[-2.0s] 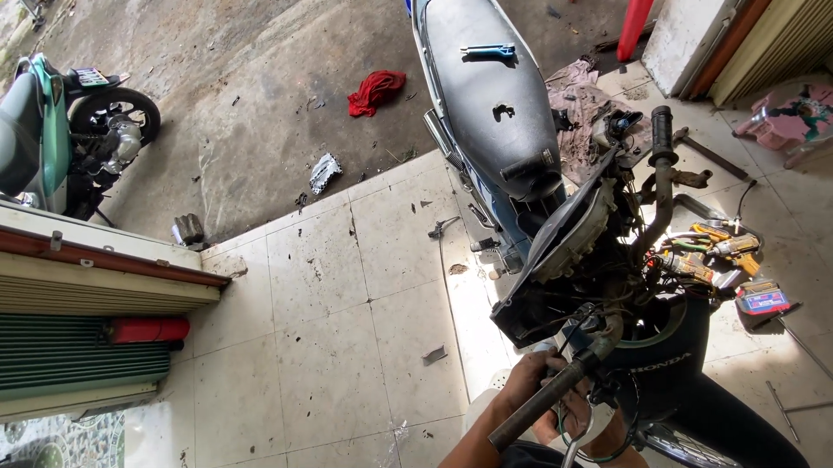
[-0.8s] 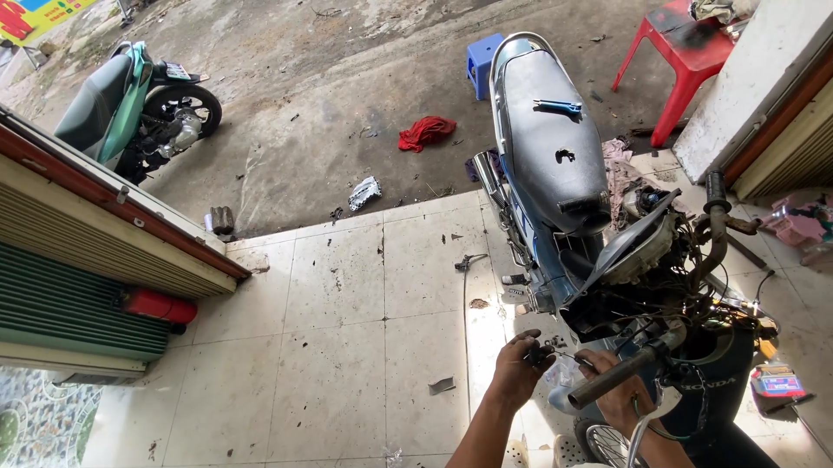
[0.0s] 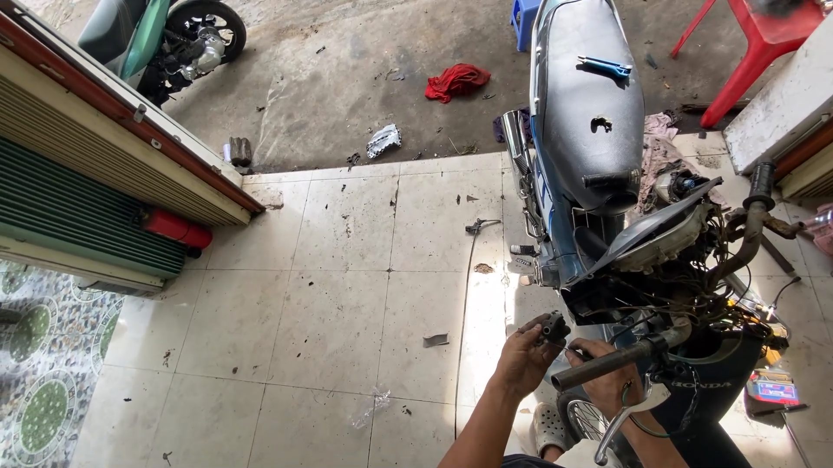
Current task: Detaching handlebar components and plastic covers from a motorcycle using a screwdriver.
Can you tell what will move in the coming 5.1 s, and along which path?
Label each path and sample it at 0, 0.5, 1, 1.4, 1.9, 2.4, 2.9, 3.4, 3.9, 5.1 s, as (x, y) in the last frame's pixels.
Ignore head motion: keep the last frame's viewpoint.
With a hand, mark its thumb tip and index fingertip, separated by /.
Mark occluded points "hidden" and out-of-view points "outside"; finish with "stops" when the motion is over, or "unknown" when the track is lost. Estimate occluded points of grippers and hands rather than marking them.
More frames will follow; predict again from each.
small black throttle housing: (553, 328) (555, 327) (558, 325) (522, 321) (537, 334) (545, 335) (536, 320) (542, 329) stops
thin black throttle cable: (583, 352) (571, 348) (567, 345) (568, 343) (568, 341) (577, 349) (572, 341) stops
left hand: (541, 327)/(546, 317) (548, 324)/(550, 313) (556, 318)/(553, 306) (516, 327)/(519, 308) (552, 330)/(551, 340) (559, 335)/(559, 336) (554, 328)/(553, 315) (556, 330)/(559, 316) (556, 327)/(558, 313) (551, 320)/(556, 311)
right hand: (568, 356)/(572, 343) (559, 347)/(564, 336) (552, 341)/(552, 343) (554, 336)/(555, 337) (549, 340)/(552, 333) (557, 352)/(562, 336) (567, 342)/(563, 332) stops

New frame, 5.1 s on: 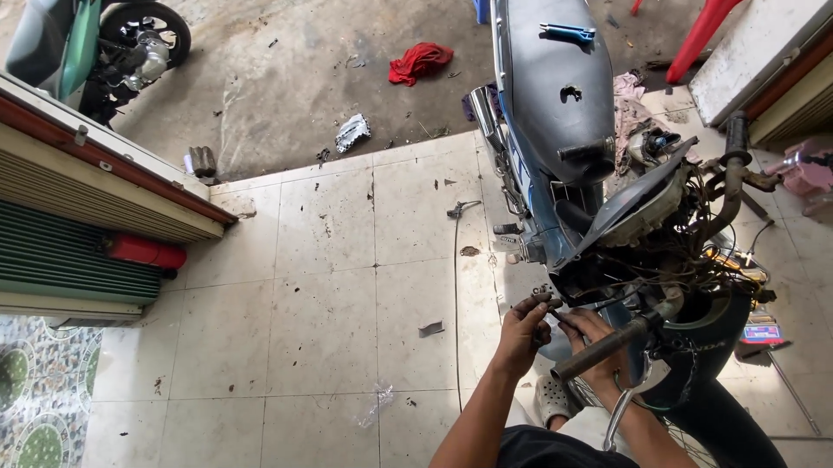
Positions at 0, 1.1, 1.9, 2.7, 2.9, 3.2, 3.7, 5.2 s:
left hand: (546, 306)/(550, 296) (556, 305)/(542, 301) (549, 320)/(548, 295) (557, 319)/(547, 295) (564, 312)/(545, 298) (566, 313)/(548, 297) (553, 325)/(551, 297) (529, 317)/(528, 303)
right hand: (564, 324)/(560, 313) (562, 326)/(562, 315) (563, 325)/(561, 314) (565, 329)/(572, 325) (564, 329)/(569, 329) (563, 327)/(569, 326) (563, 327)/(574, 333) (571, 338)/(574, 321)

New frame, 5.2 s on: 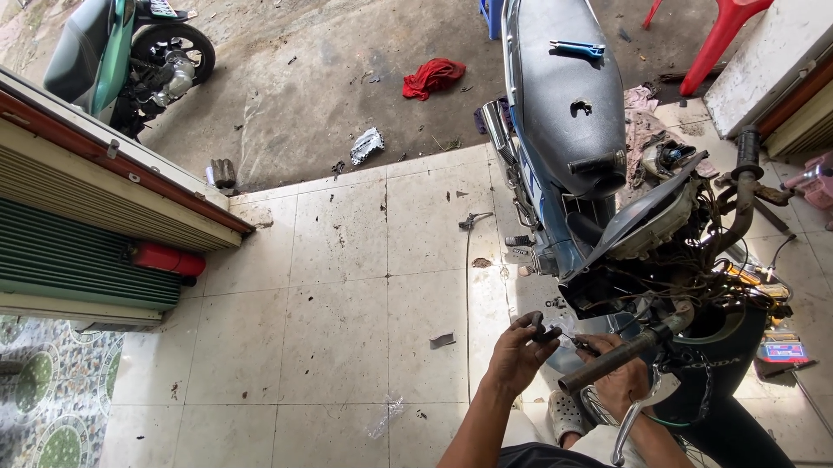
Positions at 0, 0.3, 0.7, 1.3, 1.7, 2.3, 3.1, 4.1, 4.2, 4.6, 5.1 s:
small black throttle housing: (541, 330) (532, 324) (528, 326) (550, 328) stops
left hand: (537, 330)/(537, 317) (544, 332)/(529, 323) (548, 336)/(526, 322) (566, 342)/(561, 322) (565, 341)/(561, 328) (564, 334)/(565, 329) (564, 330)/(564, 326) (549, 333)/(563, 323) (550, 330)/(563, 323) (543, 328)/(553, 313) (553, 335)/(554, 315)
right hand: (580, 353)/(583, 336) (589, 362)/(582, 338) (604, 348)/(586, 338) (574, 354)/(573, 338) (575, 353)/(574, 335) (573, 352)/(573, 333) (578, 350)/(576, 334) (576, 340)/(576, 332) (574, 339)/(576, 332) (572, 340)/(575, 330) (573, 346)/(571, 334)

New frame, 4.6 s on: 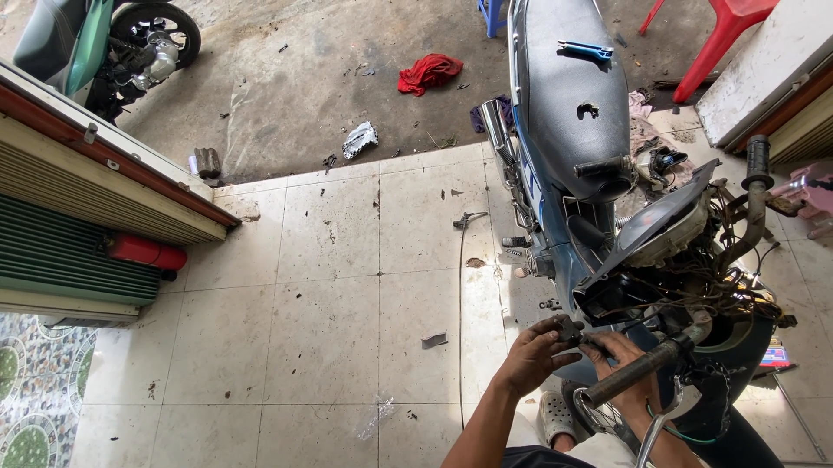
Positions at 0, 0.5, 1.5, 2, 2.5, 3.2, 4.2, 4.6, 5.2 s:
left hand: (557, 335)/(566, 319) (566, 342)/(566, 321) (569, 347)/(572, 327) (577, 338)/(571, 332) (577, 334)/(571, 330) (561, 342)/(565, 332) (570, 319)/(560, 319) (566, 321)/(563, 319) (561, 331)/(562, 324)

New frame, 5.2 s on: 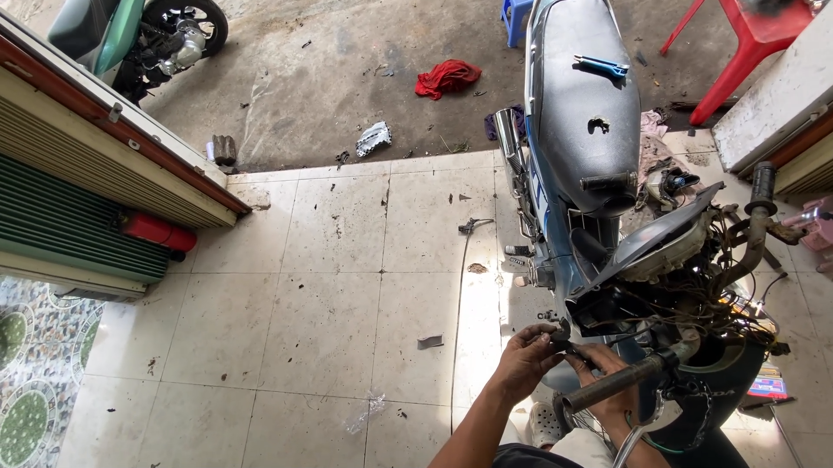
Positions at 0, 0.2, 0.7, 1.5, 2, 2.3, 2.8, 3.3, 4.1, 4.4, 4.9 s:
small black throttle housing: (557, 334) (556, 338) (555, 345) (555, 343) (557, 346) (555, 359) (556, 351) (562, 358) (556, 343) (570, 359) (567, 351)
thin black throttle cable: (582, 354) (582, 359) (585, 359) (582, 360) (580, 367) (574, 368) (578, 366) (588, 369) (587, 365) (593, 372) (596, 364)
left hand: (550, 338)/(552, 332) (546, 334)/(551, 332) (553, 343)/(545, 324) (558, 353)/(559, 325) (560, 365)/(561, 326) (543, 375)/(565, 360) (558, 364)/(573, 345) (557, 371)/(572, 356) (569, 351)/(567, 339) (563, 370)/(592, 347) (569, 365)/(550, 320)
right hand: (569, 358)/(571, 348) (569, 359)/(571, 348) (572, 363)/(572, 350) (572, 364)/(574, 353) (564, 373)/(574, 360) (564, 372)/(571, 356) (567, 374)/(575, 362) (570, 371)/(573, 364) (575, 371)/(577, 361) (576, 376)/(576, 362) (582, 368)/(584, 357)

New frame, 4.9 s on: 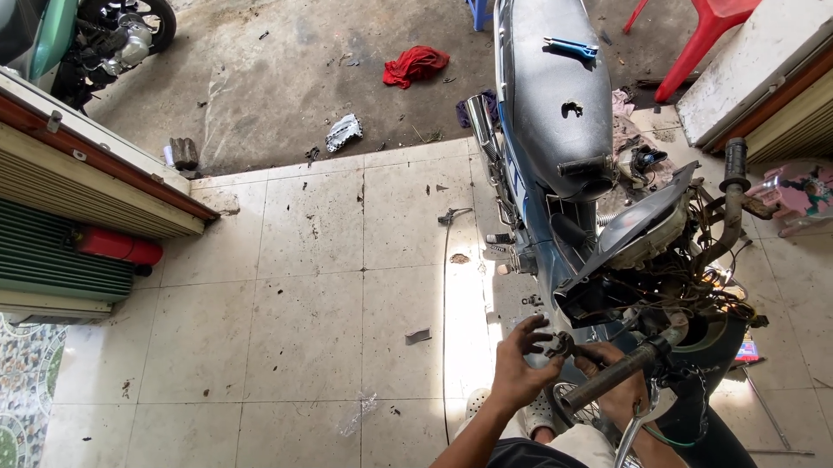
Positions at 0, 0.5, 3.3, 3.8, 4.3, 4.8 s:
small black throttle housing: (560, 346) (560, 338) hidden (532, 382) (575, 354) hidden
black rubber throttle grip: (583, 166) (583, 166) (583, 166) (514, 246) (517, 374) (551, 419)
thin black throttle cable: (588, 355) (592, 354) hidden hidden (578, 371) (605, 381)
left hand: (564, 362)/(542, 316) (582, 356)/(563, 322) (575, 175)/(579, 152) (513, 257)/(505, 255) (515, 384)/(526, 375) (562, 443)/(570, 384)

